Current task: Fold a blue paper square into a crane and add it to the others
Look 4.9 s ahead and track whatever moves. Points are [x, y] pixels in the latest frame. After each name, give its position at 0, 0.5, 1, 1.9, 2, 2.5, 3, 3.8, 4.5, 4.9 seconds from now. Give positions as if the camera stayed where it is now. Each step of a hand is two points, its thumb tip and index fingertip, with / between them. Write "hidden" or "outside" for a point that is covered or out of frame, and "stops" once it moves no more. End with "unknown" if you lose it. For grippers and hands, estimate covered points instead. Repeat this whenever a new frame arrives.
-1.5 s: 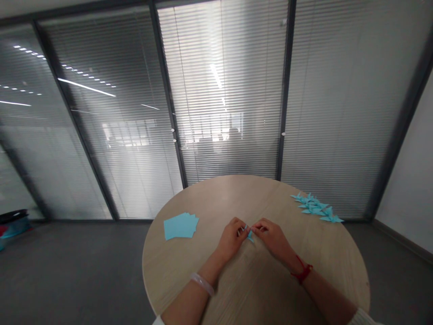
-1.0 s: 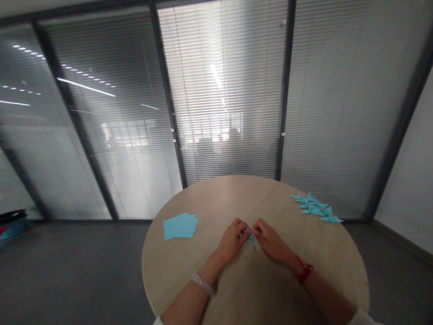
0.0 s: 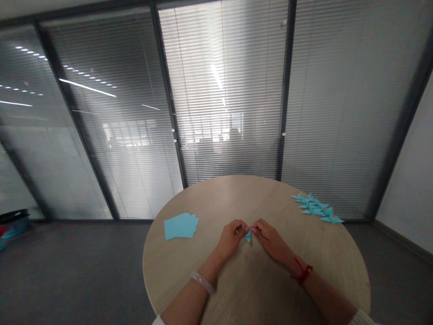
left hand: [249, 228]/[248, 234] [250, 228]/[249, 232] [251, 229]/[248, 235] [247, 228]/[248, 232] [247, 227]/[247, 231] [250, 231]/[250, 235] [249, 231]/[249, 235] [253, 234]/[249, 218] [252, 235]/[252, 224] [249, 234]/[251, 222]

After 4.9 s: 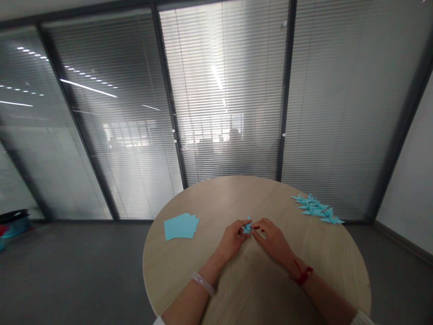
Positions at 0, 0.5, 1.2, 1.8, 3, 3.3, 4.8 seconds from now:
blue paper crane: [248, 228] [251, 232] [251, 228] [253, 223] [250, 222] [253, 221] [311, 216]
left hand: [250, 235]/[251, 222] [251, 242]/[247, 213] [252, 234]/[246, 215] [246, 224]/[242, 215] [244, 222]/[240, 217] [245, 222]/[242, 218] [241, 220]/[242, 220]
right hand: [253, 231]/[251, 230] [253, 229]/[252, 230] [255, 225]/[255, 226] [261, 221]/[258, 223] [255, 225]/[256, 230] [261, 221]/[260, 226] [315, 211]/[318, 216]

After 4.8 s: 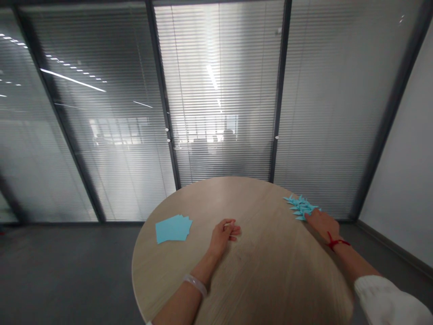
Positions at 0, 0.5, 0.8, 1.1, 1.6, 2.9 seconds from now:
left hand: [235, 222]/[236, 222] [236, 236]/[230, 220] [237, 241]/[231, 227] [238, 240]/[232, 227] unknown
right hand: [306, 212]/[308, 217] [247, 237]/[248, 223] [243, 242]/[245, 228] [243, 242]/[245, 228] unknown

